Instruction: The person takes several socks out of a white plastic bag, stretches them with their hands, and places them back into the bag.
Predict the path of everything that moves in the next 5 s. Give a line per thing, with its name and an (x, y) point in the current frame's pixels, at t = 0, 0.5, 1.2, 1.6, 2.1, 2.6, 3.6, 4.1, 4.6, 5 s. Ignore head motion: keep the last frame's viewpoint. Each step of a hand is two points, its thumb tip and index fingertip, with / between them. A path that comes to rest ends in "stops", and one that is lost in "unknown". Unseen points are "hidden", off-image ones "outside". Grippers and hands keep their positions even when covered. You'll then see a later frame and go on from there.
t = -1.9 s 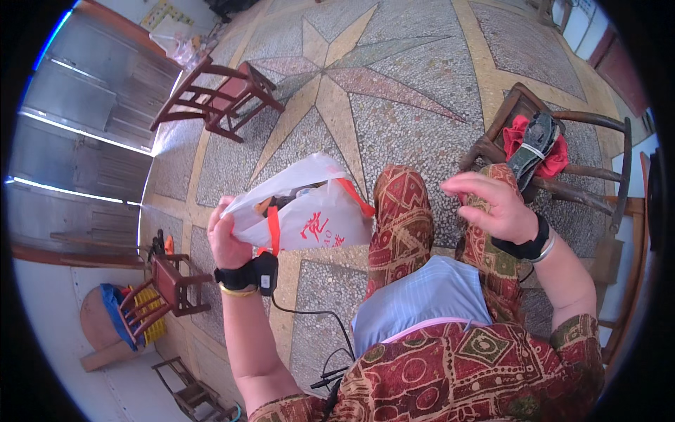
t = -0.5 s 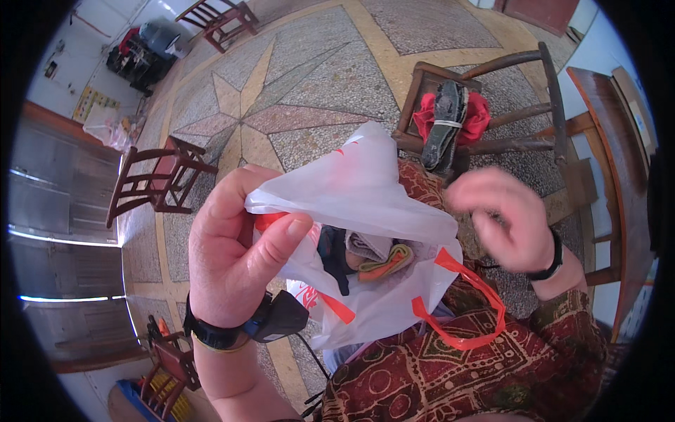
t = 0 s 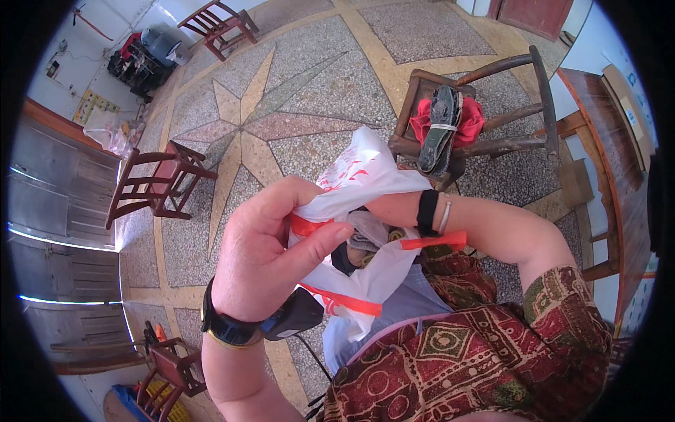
white plastic bag with red handles: (364, 237) (364, 208) (376, 209) (367, 204) (318, 204) (322, 216) (312, 207) (312, 203) (306, 196) (287, 200)
bunch of rolled gray and navy socks: hidden (366, 229) (363, 211) (362, 209) (397, 253) (451, 142) (422, 125) (417, 127) (420, 126) (413, 123)
left hand: (345, 233)/(327, 213) (318, 201)/(305, 183) (340, 184)/(333, 177) (328, 175)/(320, 169) (222, 178)/(224, 173) (204, 211)/(207, 215) (192, 251)/(199, 237) (206, 250)/(205, 249) (202, 229)/(206, 223) (226, 234)/(210, 212)
right hand: (355, 198)/(342, 194) (377, 193)/(362, 186) (341, 176)/(333, 171) (345, 178)/(337, 170) (404, 257)/(379, 232) (445, 140)/(431, 131) (428, 118)/(426, 115) (421, 137)/(416, 118) (427, 130)/(427, 132) (407, 126)/(406, 118)

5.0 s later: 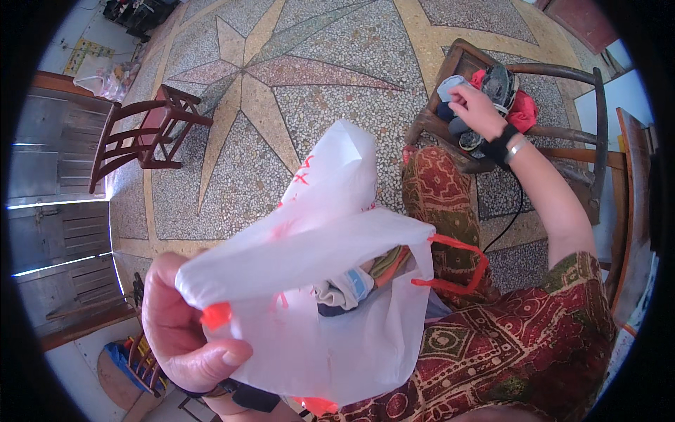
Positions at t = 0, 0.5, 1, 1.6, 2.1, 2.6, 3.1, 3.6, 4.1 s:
white plastic bag with red handles: (322, 269) (367, 341) (369, 343) (371, 345) (380, 338) (376, 332) (380, 342) (383, 344) (376, 351)
left hand: (239, 350)/(199, 281) outside/(213, 347) outside/(250, 357) outside/(255, 362) (300, 410)/(269, 356) (295, 399)/(266, 335) (307, 398)/(286, 339) (331, 395)/(307, 329) (320, 388)/(296, 315)
right hand: (450, 106)/(449, 96) (330, 276)/(309, 261) (327, 250)/(305, 233) (371, 299)/(340, 294) (354, 249)/(328, 233) (366, 262)/(337, 239) (378, 245)/(353, 231) (394, 242)/(373, 223) (390, 203)/(361, 193)

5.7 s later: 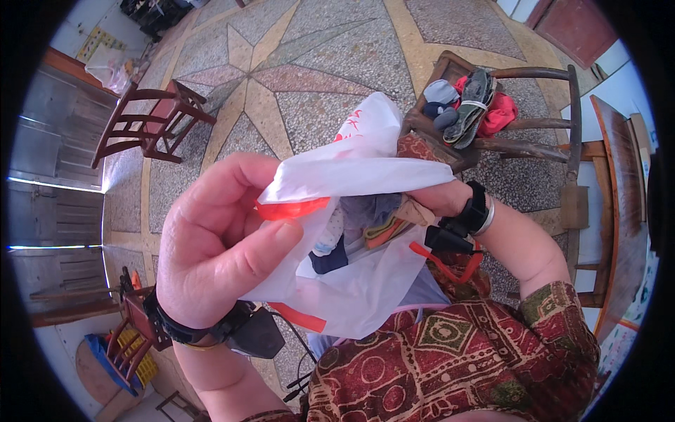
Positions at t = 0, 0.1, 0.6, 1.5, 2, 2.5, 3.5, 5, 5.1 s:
white plastic bag with red handles: (353, 216) (346, 216) (269, 184) (221, 242) (280, 241) (265, 208) stops
pair of blue-gray socks: (369, 209) (366, 215) (385, 250) (413, 165) (382, 184) (360, 211) (359, 214) (337, 204) (330, 202)
rolled beige sock: (416, 213) (418, 223) (445, 261) (445, 215) (420, 228) (416, 232) (407, 240) (402, 208) (396, 210)
left hand: (284, 233)/(281, 177) (273, 223)/(275, 165) (110, 183)/(130, 144) (144, 254)/(145, 236) (248, 254)/(247, 251) (314, 247)/(314, 221) (338, 213)/(334, 210) (276, 212)/(291, 214) (270, 218)/(283, 220)
right hand: (372, 173)/(341, 172) (380, 195)/(349, 185) (406, 248)/(370, 215) (433, 165)/(415, 159) (397, 194)/(381, 182) (387, 226)/(372, 186) (387, 218)/(369, 208) (391, 184)/(384, 184) (383, 185)/(377, 188)

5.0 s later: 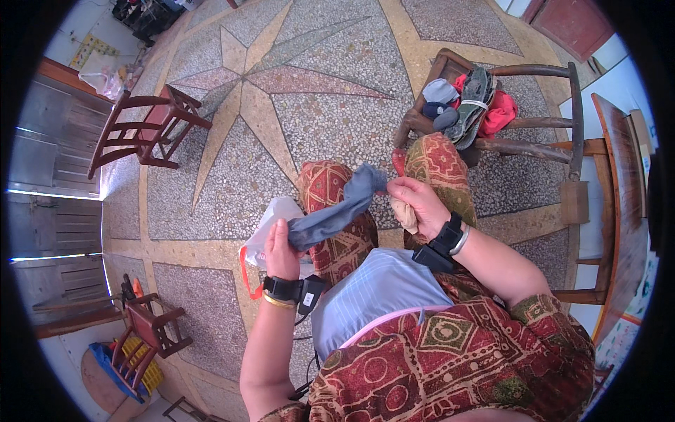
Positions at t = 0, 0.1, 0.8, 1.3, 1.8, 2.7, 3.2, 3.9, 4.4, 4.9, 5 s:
pair of blue-gray socks: (340, 211) (332, 209) (317, 223) (293, 240) (363, 228) (359, 234) (343, 222) stops
rolled beige sock: (404, 213) (398, 215) (383, 202) (429, 187) (390, 252) (434, 221) (410, 199) (387, 247) (388, 246) (404, 235) (403, 243)
left hand: (279, 220)/(294, 221) (272, 226)/(286, 227) (255, 252)/(267, 243) (219, 260)/(235, 254) (351, 257)/(356, 242) (317, 270)/(316, 255) (310, 242)/(308, 232) (349, 245)/(334, 207) (316, 232)/(323, 226) (294, 221)/(312, 214) (299, 222)/(313, 215)
right hand: (393, 189)/(386, 189) (385, 191)/(379, 193) (373, 178)/(369, 176) (428, 149)/(416, 144) (360, 246)/(347, 212) (414, 200)/(404, 187) (398, 190)/(401, 161) (363, 230)/(355, 226) (370, 219)/(355, 218) (390, 209)/(376, 206) (385, 218)/(372, 213)

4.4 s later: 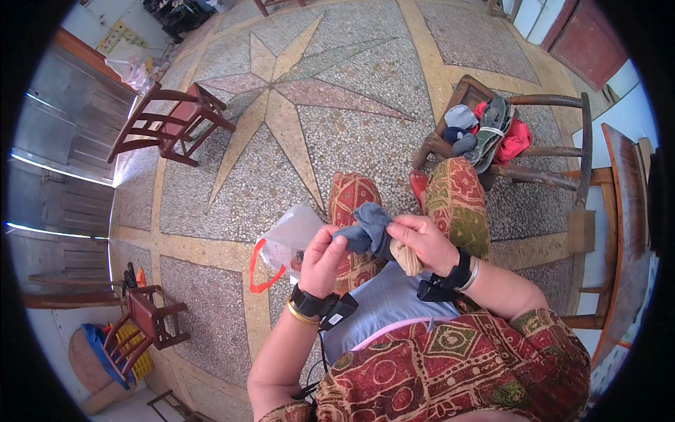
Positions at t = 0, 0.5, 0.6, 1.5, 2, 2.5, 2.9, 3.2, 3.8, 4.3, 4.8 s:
pair of blue-gray socks: (365, 230) (370, 230) (368, 232) (377, 246) (387, 254) (398, 255) (386, 260) (386, 249) (372, 252) (379, 250) (357, 253)
rolled beige sock: (406, 256) (422, 247) (421, 255) (428, 264) (416, 264) (435, 286) (433, 265) (442, 259) (424, 260) (426, 267) (421, 261)
left hand: (340, 238)/(347, 233) (320, 227)/(337, 222) (325, 227)/(339, 222) (336, 234)/(354, 229) (373, 269)/(374, 260) (360, 294)/(355, 291) (356, 269)/(343, 264) (350, 254)/(348, 230) (348, 250)/(356, 246) (354, 253)/(366, 239) (329, 248)/(336, 235)
right hand: (392, 230)/(377, 229) (412, 222)/(399, 218) (406, 230)/(394, 225) (406, 235)/(392, 238) (399, 251)/(387, 239) (426, 279)/(422, 276) (417, 251)/(413, 242) (421, 229)/(413, 226) (401, 245)/(387, 233) (408, 241)/(395, 235) (395, 253)/(382, 239)

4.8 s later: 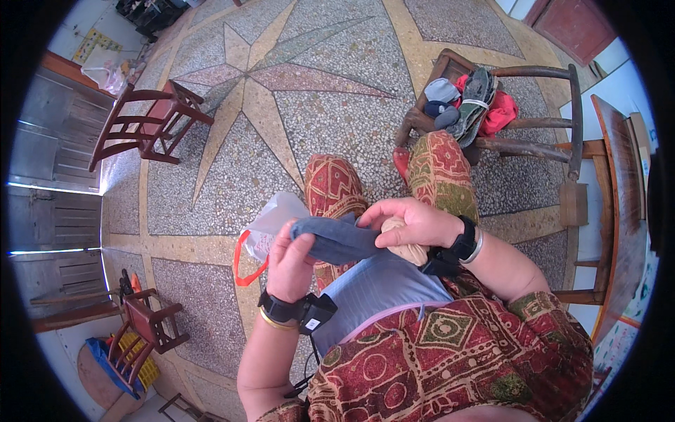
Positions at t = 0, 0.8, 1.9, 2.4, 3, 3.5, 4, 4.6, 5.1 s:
pair of blue-gray socks: (335, 238) (309, 251) (326, 239) (327, 248) (341, 246) (354, 249) (362, 224) (360, 234) (356, 247)
rolled beige sock: (405, 243) (396, 247) (414, 243) (366, 242) (388, 243) (396, 250) (410, 232) (417, 249) (409, 260)
left hand: (305, 235)/(312, 222) (254, 277)/(250, 263) (273, 250)/(270, 239) (306, 262)/(305, 253) (328, 257)/(329, 240) (342, 253)/(348, 224) (348, 242)/(344, 225) (340, 235)/(348, 215) (335, 233)/(349, 224)
right hand: (376, 236)/(362, 222) (379, 244)/(374, 236) (391, 230)/(393, 223) (352, 264)/(333, 219) (368, 238)/(368, 232) (371, 257)/(359, 234) (384, 222)/(381, 214) (389, 249)/(372, 224) (390, 249)/(367, 235)

